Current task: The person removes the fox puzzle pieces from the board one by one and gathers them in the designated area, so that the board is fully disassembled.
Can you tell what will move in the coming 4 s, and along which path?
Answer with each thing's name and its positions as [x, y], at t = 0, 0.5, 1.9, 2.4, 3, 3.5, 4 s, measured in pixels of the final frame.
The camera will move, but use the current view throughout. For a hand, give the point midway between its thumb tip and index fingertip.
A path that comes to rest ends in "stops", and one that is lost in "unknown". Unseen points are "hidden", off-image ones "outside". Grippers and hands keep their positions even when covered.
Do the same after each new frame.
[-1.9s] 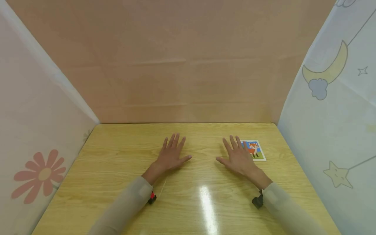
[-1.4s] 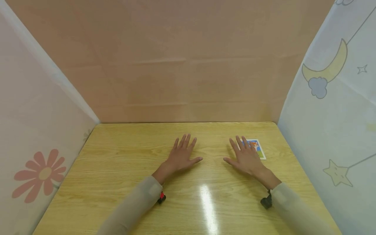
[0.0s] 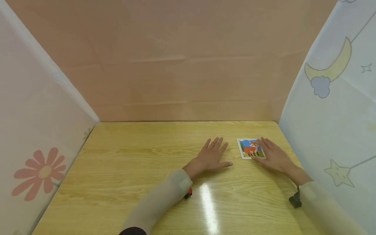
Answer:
fox puzzle board: [251, 149] [251, 149] [249, 150] [243, 154] [234, 158] [224, 159] [213, 162]
right hand: [260, 150] [264, 152] [263, 156] [257, 159] [248, 162] [237, 164] [226, 166]

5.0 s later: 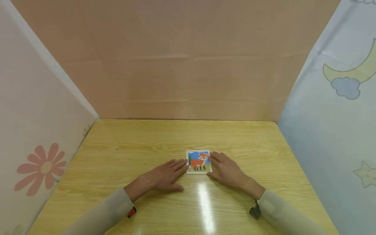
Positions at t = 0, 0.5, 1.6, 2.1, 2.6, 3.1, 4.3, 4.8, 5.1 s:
right hand: [211, 168] [211, 166] [200, 151] [195, 154] stops

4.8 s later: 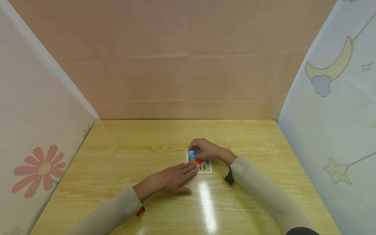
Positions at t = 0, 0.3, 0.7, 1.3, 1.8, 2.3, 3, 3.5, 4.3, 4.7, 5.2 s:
blue sky corner puzzle piece: [192, 154] [192, 154] [192, 154] [193, 154] [193, 154] [193, 153] [198, 151] [205, 152] [218, 151] [223, 152] [227, 152]
right hand: [194, 156] [195, 156] [195, 156] [195, 156] [195, 157] [195, 155] [201, 153] [209, 153] [222, 154] [228, 154] [232, 154]

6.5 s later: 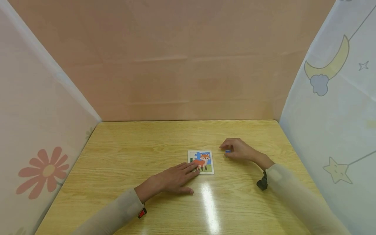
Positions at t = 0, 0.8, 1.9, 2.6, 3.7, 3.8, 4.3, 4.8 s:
right hand: [226, 153] [208, 154] [201, 158] stops

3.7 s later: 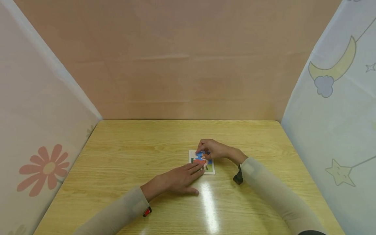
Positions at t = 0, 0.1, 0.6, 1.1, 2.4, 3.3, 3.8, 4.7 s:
blue puzzle piece with fox ear: [201, 155] [201, 155] [201, 155] [202, 155] [211, 153] [227, 153] [234, 154] [241, 155]
right hand: [203, 157] [203, 157] [204, 157] [204, 158] [215, 155] [230, 156] [237, 156] [245, 156]

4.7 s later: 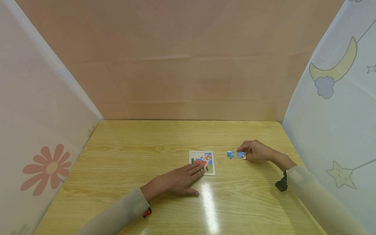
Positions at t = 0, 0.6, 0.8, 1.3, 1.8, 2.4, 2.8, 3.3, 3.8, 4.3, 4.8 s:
right hand: [245, 156] [245, 156] [245, 156] [238, 155] [224, 154] [213, 157] [211, 159] stops

